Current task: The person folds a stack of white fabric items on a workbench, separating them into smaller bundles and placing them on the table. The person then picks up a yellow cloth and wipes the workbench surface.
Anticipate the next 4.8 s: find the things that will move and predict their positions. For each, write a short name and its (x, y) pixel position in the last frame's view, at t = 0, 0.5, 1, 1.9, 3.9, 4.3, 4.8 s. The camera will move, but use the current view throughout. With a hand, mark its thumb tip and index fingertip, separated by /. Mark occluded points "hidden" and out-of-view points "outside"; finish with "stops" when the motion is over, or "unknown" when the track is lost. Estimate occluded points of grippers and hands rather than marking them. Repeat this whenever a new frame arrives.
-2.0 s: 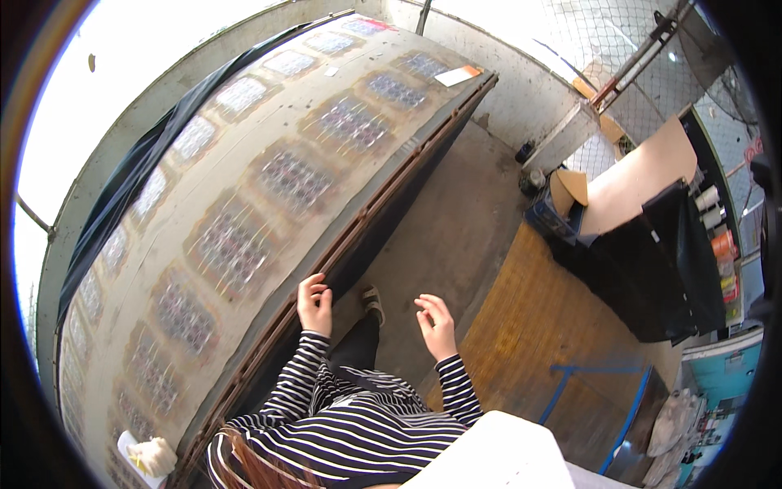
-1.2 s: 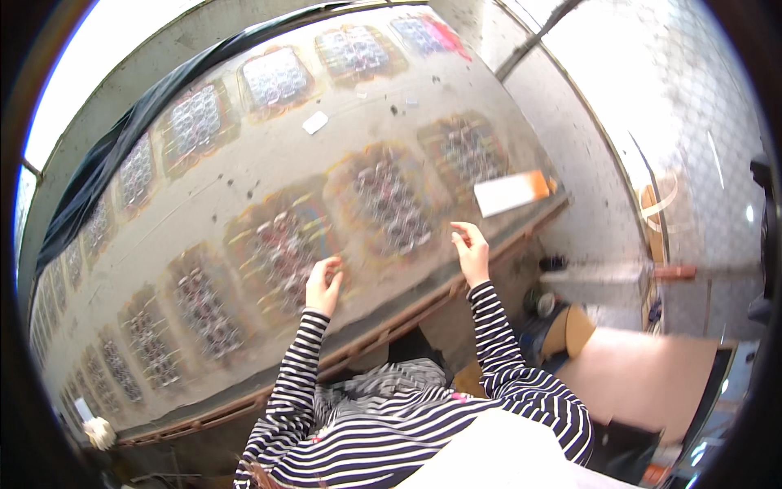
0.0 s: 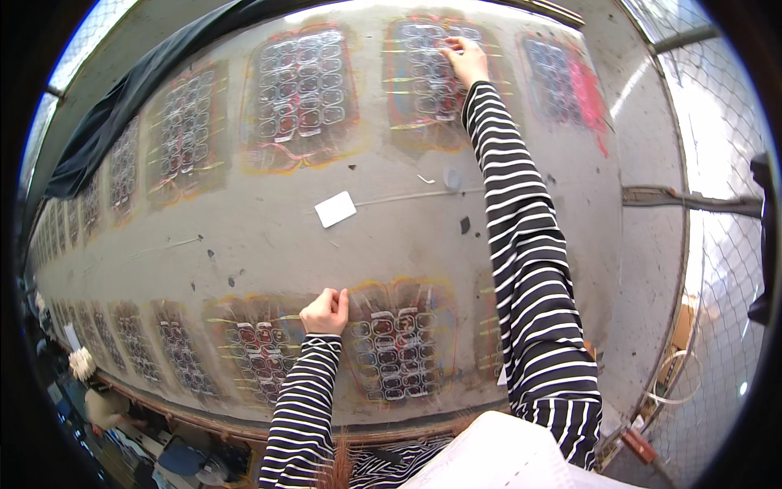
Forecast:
thin yellow rubber band: hidden hidden (445, 41) (448, 45) (192, 472) (151, 444) (95, 420)
left hand: (343, 290)/(336, 302) (339, 291)/(335, 302) (341, 291)/(337, 302) (339, 291)/(336, 302) outside (155, 461)/(164, 466) (95, 430)/(98, 433)
right hand: (442, 51)/(446, 44) (436, 46)/(442, 41) (450, 44)/(452, 44) (445, 50)/(448, 46) (173, 460)/(160, 434) (122, 418)/(117, 393) (67, 393)/(63, 367)

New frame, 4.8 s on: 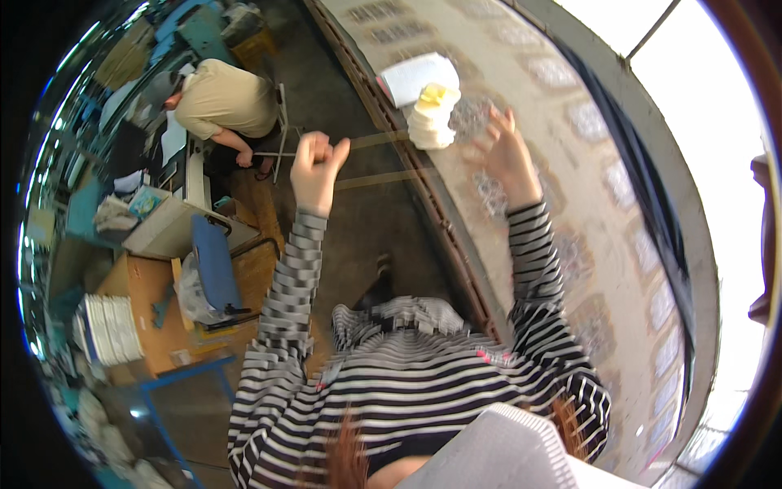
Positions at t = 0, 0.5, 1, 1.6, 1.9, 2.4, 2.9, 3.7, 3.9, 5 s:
stack of white fabric pieces with yellow tag: (431, 117) (431, 117) (434, 151) (431, 173) (434, 169) (408, 110) (285, 103) (269, 34) (272, 31) (239, 23)
left hand: (345, 145)/(329, 147) (417, 79)/(410, 94) (417, 129)/(422, 142) (432, 139)/(433, 146) (425, 156)/(431, 149) (398, 98)/(407, 104) (270, 108)/(277, 124) (260, 57)/(267, 61) (265, 56)/(268, 61) (235, 42)/(237, 46)
right hand: (497, 112)/(511, 113) (488, 88)/(493, 111) (459, 122)/(446, 127) (467, 150)/(460, 154) (463, 153)/(466, 151) (416, 102)/(415, 100) (297, 84)/(294, 83) (271, 29)/(265, 30) (266, 26)/(260, 30) (230, 19)/(229, 26)

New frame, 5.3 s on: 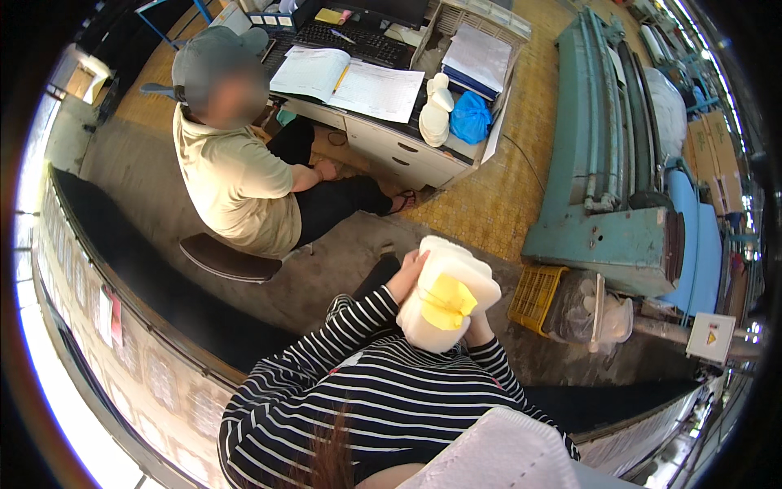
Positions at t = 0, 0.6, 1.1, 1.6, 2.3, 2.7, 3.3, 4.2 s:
stack of white fabric pieces with yellow tag: (445, 293) (472, 212) (512, 126) (481, 49) (485, 54) (489, 49) stops
left hand: (427, 250)/(425, 247) (445, 185)/(442, 188) (478, 118)/(466, 124) (469, 56)/(448, 62) (486, 64)/(463, 59) (494, 54)/(492, 46) (500, 57)/(497, 43) (448, 273)/(441, 271)
right hand: (469, 279)/(449, 264) (519, 202)/(500, 186) (541, 116)/(523, 108) (506, 35)/(493, 35) (506, 44)/(498, 32) (507, 46)/(505, 46) (519, 52)/(512, 40) (537, 213)/(533, 215)

